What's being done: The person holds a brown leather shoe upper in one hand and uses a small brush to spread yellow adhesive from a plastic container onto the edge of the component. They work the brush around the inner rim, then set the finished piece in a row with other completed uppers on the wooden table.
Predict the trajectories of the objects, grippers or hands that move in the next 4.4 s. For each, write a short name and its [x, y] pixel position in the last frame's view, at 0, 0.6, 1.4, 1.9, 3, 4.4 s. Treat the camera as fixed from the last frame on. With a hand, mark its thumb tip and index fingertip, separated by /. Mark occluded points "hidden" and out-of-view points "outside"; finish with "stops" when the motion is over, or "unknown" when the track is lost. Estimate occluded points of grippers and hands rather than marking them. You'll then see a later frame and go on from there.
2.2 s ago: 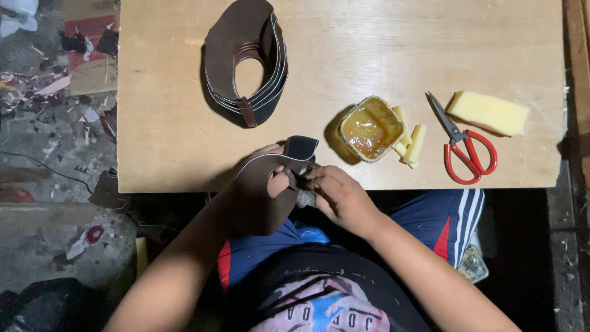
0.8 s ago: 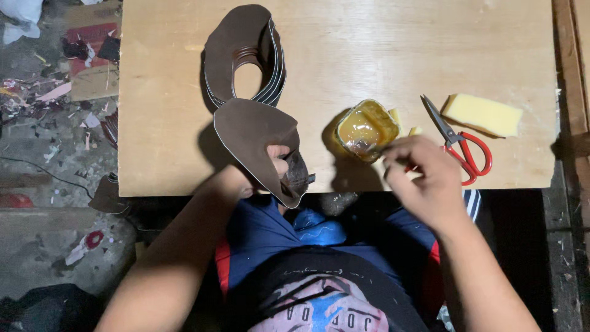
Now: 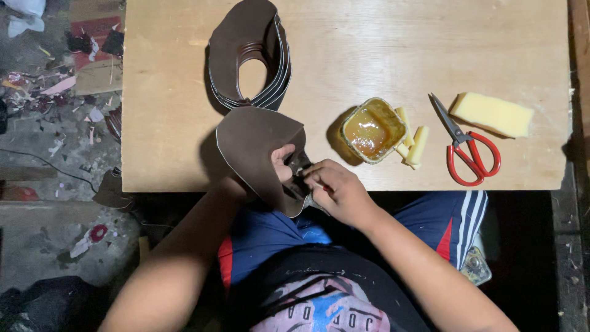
brown leather shoe upper: [263, 159] [263, 190] [276, 187] [251, 173] [249, 179] [258, 175]
small red-handled glue brush: [308, 174] [306, 192] [334, 212] [384, 162] [328, 197] [325, 176]
left hand: [288, 172]/[296, 149] [285, 191]/[281, 183] [294, 201]/[306, 175] [285, 176]/[295, 134] [287, 181]/[292, 127] [291, 176]/[300, 134]
right hand: [312, 187]/[310, 181] [315, 205]/[312, 198] [330, 217]/[331, 214] [382, 175]/[393, 167] [332, 203]/[329, 193] [327, 187]/[328, 174]

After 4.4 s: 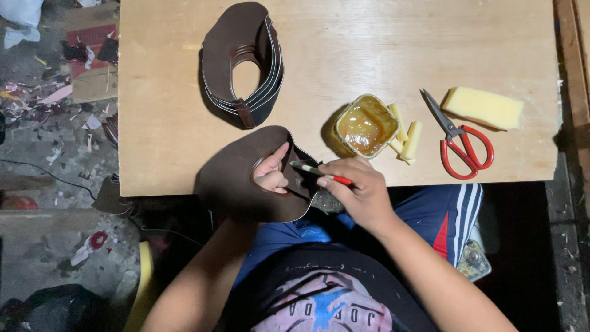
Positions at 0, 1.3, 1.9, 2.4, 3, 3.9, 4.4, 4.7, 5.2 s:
brown leather shoe upper: [255, 175] [253, 174] [254, 180] [254, 182] [251, 182] [254, 181] [255, 185] [254, 184] [255, 189]
small red-handled glue brush: [321, 173] [308, 164] [319, 169] [316, 171] [338, 174] [316, 169] [322, 170] [324, 175] [336, 174]
left hand: [288, 175]/[296, 134] [281, 176]/[291, 143] [289, 179]/[299, 132] [284, 175]/[284, 127] [281, 170]/[277, 127] [290, 173]/[313, 148] [286, 159]/[285, 154] [282, 161]/[285, 164] [284, 160]/[292, 158]
right hand: [323, 184]/[324, 172] [307, 173]/[309, 163] [322, 175]/[323, 167] [316, 181]/[319, 170] [348, 178]/[349, 169] [320, 174]/[320, 166] [325, 178]/[326, 167] [326, 183]/[325, 176] [342, 182]/[342, 177]

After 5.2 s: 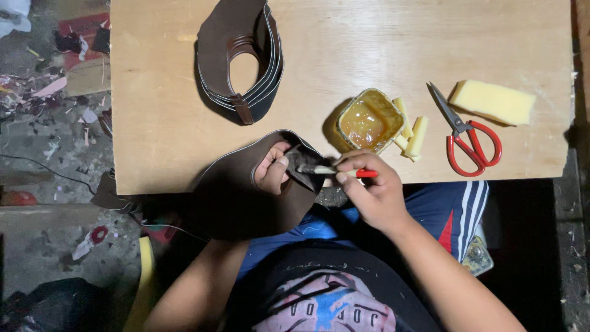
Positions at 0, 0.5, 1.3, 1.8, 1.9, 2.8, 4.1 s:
brown leather shoe upper: [255, 186] [263, 196] [255, 173] [257, 177] [256, 175] [269, 200] [258, 168]
small red-handled glue brush: [338, 172] [336, 180] [315, 161] [328, 177] [326, 183] [348, 187] [329, 189]
left hand: [285, 156]/[293, 153] [295, 177]/[292, 166] [298, 183]/[288, 165] [283, 165]/[291, 161] [282, 162]/[292, 155] [298, 181]/[296, 168] [288, 180]/[289, 167]
right hand: [345, 180]/[344, 174] [334, 179]/[338, 175] [323, 183]/[326, 172] [330, 187]/[330, 176] [329, 194]/[331, 184] [346, 187]/[348, 185] [332, 198]/[335, 190]

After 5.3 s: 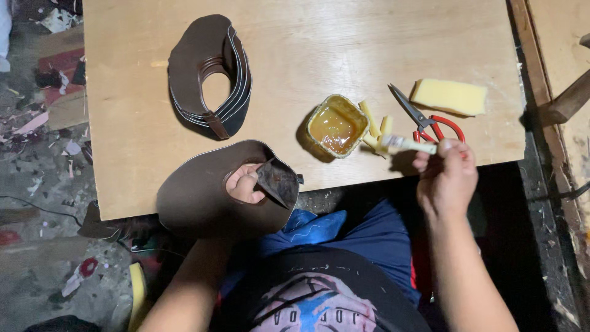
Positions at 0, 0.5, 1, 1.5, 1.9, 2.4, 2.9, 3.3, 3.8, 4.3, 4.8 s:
brown leather shoe upper: [228, 190] [234, 187] [236, 185] [276, 190] outside outside outside stops
small red-handled glue brush: [417, 146] [408, 114] [383, 114] stops
left hand: [253, 174]/[267, 169] [258, 171]/[271, 165] [260, 169]/[272, 167] [291, 175]/[304, 176] [248, 163]/[254, 167] [252, 167]/[257, 172] [256, 160]/[255, 158] [286, 191]/[277, 169] [284, 191]/[275, 167] [283, 195]/[273, 168] [308, 211]/[300, 179]
right hand: [449, 139]/[451, 138] [428, 121]/[428, 117] [395, 113]/[399, 100] [338, 156]/[336, 146] outside outside [410, 73]/[395, 78] [366, 179]/[352, 174] [338, 175]/[327, 176] [321, 189]/[316, 192] [312, 217]/[298, 205]

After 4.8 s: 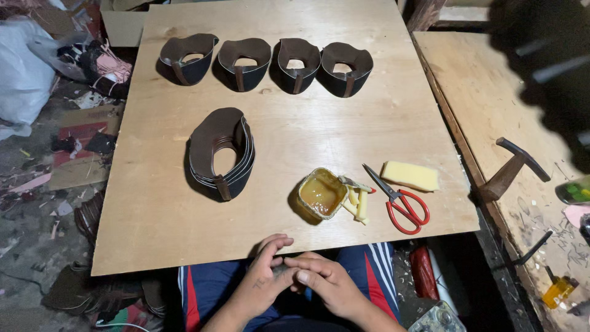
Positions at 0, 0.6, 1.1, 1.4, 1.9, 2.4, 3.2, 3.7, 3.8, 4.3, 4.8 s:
left hand: [296, 271]/[289, 240] [286, 267]/[283, 235] [281, 273]/[279, 241] [283, 267]/[276, 235] [287, 268]/[277, 231] [285, 267]/[276, 233] [293, 271]/[284, 255] [280, 267]/[277, 249] [279, 264]/[281, 245] [286, 273]/[294, 259] [281, 261]/[280, 281]
right hand: [300, 275]/[286, 265] [287, 271]/[278, 261] [279, 276]/[274, 270] [279, 270]/[284, 266] [284, 271]/[286, 267] [283, 273]/[288, 270] [297, 277]/[295, 268] [302, 272]/[303, 257] [294, 280]/[292, 258] [292, 281]/[299, 270] [302, 267]/[306, 274]

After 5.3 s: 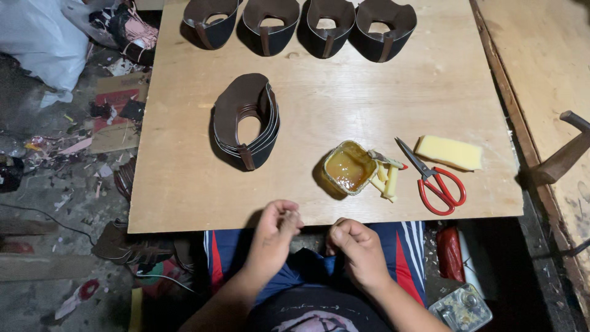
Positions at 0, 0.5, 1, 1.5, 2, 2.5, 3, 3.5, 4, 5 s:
small red-handled glue brush: [388, 160] [388, 160] [388, 160] [388, 160] [388, 160] [388, 160] [388, 160] [388, 160] [388, 160] [404, 155]
brown leather shoe upper: [244, 116] [243, 114] [240, 115] [245, 111] [195, 88] [308, 166] [289, 233] [263, 228] [258, 246] [254, 220]
left hand: [299, 212]/[295, 203] [251, 138]/[251, 139] [247, 139]/[246, 136] [233, 108]/[231, 111] [200, 130]/[193, 124] [297, 264]/[297, 241] [294, 227]/[300, 221] [298, 229]/[297, 213] [317, 240]/[297, 207] [292, 203]/[290, 176]
right hand: [339, 228]/[335, 242] [337, 228]/[333, 246] [323, 239]/[323, 236] [325, 236]/[327, 230] [323, 237]/[322, 219] [321, 221]/[310, 206] [318, 220]/[318, 203] [328, 220]/[330, 208] [324, 229]/[316, 229] [408, 143]/[394, 149]

